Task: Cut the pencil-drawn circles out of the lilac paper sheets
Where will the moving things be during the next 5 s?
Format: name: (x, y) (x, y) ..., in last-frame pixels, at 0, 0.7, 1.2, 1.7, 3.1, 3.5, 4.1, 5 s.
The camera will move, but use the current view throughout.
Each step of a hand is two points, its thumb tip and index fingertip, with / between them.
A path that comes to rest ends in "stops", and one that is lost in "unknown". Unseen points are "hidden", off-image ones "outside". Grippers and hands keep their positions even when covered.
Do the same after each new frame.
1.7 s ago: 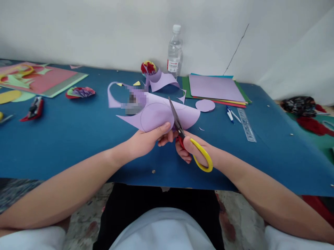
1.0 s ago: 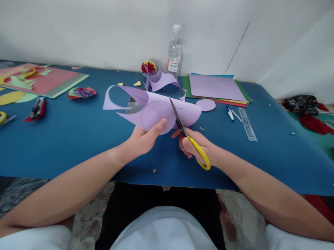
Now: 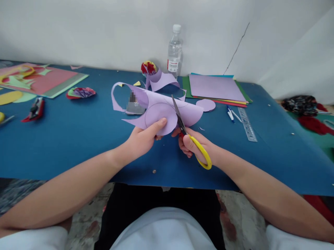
lilac paper sheet with drawn circles: (163, 110) (163, 109) (160, 107) (160, 107) (159, 114) (157, 116) (162, 109) (161, 110)
left hand: (169, 117)/(160, 132) (169, 118)/(159, 132) (163, 113)/(156, 131) (164, 117)/(153, 132) (172, 133)/(169, 123) (175, 137)/(174, 136) (174, 122)/(165, 136) (173, 124)/(160, 138)
right hand: (181, 135)/(172, 139) (181, 136)/(172, 140) (179, 138)/(175, 139) (179, 140)/(173, 139) (172, 145)/(177, 140) (172, 145)/(178, 142) (178, 138)/(175, 138) (180, 137)/(173, 139)

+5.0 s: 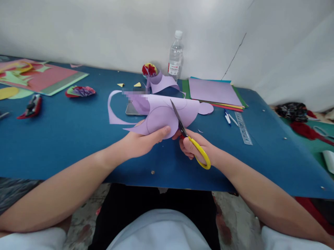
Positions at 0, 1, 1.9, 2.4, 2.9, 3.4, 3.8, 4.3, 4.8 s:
lilac paper sheet with drawn circles: (162, 112) (162, 112) (162, 109) (162, 107) (161, 106) (160, 105) (161, 104) (161, 105) (159, 111)
left hand: (173, 125)/(160, 139) (174, 126)/(161, 137) (173, 126)/(163, 137) (170, 119)/(159, 132) (171, 119)/(158, 131) (169, 118)/(156, 131) (169, 117)/(156, 131) (170, 119)/(156, 130) (170, 123)/(165, 126)

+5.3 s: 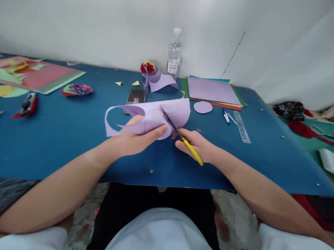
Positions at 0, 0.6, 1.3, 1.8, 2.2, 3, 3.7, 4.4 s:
lilac paper sheet with drawn circles: (154, 117) (153, 122) (152, 125) stops
scissors with yellow and red handles: (182, 137) (180, 141) stops
left hand: (165, 126)/(158, 136) (170, 138)/(170, 133) unknown
right hand: (169, 144)/(173, 141) (166, 149)/(173, 144) (166, 155)/(177, 147) (167, 156)/(175, 146) (165, 156)/(177, 147) stops

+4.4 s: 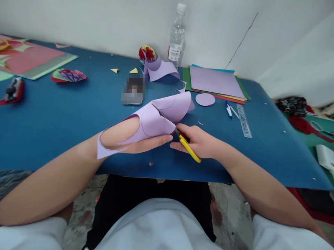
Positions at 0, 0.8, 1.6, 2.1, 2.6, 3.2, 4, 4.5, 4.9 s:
lilac paper sheet with drawn circles: (151, 117) hidden hidden hidden (150, 110) (153, 97) (157, 89) (160, 84) (160, 83)
scissors with yellow and red handles: (179, 135) (179, 136) (177, 136) (177, 136) (180, 132) (184, 128) (185, 125) (188, 127) (188, 126)
right hand: (165, 149)/(177, 140) (165, 149)/(176, 140) (165, 151)/(177, 141) (165, 151)/(177, 141) (166, 141)/(176, 136) (169, 136)/(172, 130) (177, 129)/(172, 131) (176, 132)/(175, 128) (178, 129)/(174, 131)

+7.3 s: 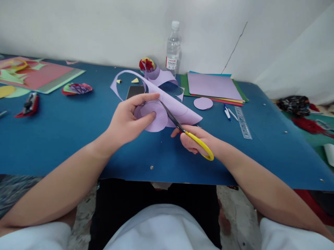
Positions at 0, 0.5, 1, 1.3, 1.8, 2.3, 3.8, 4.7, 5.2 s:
lilac paper sheet with drawn circles: (161, 106) (159, 104) (159, 105) (159, 105) (159, 106) (161, 111) (166, 112) (169, 114) (165, 107)
scissors with yellow and red handles: (184, 131) (184, 128) (183, 128) (182, 129) (182, 130) (181, 132) (179, 137) (178, 138) (179, 131)
left hand: (157, 114)/(159, 98) (162, 116)/(158, 93) (159, 115)/(157, 93) (161, 118)/(160, 90) (162, 119)/(161, 92) (161, 119)/(161, 97) (159, 120)/(163, 101) (160, 127)/(165, 110) (159, 119)/(161, 98)
right hand: (176, 135)/(173, 139) (179, 130)/(173, 138) (174, 130)/(173, 138) (173, 132)/(177, 140) (170, 135)/(176, 139) (167, 138)/(175, 140) (166, 149)/(175, 145) (166, 152)/(176, 147) (170, 137)/(175, 141)

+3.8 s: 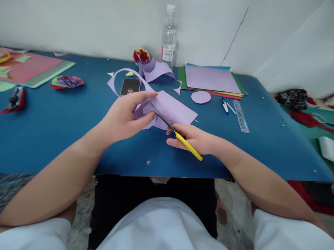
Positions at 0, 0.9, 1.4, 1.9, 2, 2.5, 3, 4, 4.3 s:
lilac paper sheet with drawn circles: (162, 106) (165, 108) (160, 101) (157, 99) (156, 98) (154, 97) (154, 97) (154, 95) (153, 94)
scissors with yellow and red handles: (175, 132) (174, 133) (176, 126) (176, 125) stops
left hand: (154, 114)/(158, 95) (156, 122)/(161, 104) (155, 113)/(156, 91) (155, 107)/(146, 82) (154, 107)/(146, 82) (153, 107)/(147, 85) (153, 104)/(145, 84) (152, 100)/(143, 94) (152, 99)/(143, 94)
right hand: (162, 144)/(171, 140) (162, 147)/(173, 142) (166, 132)/(172, 136) (167, 127)/(172, 134) stops

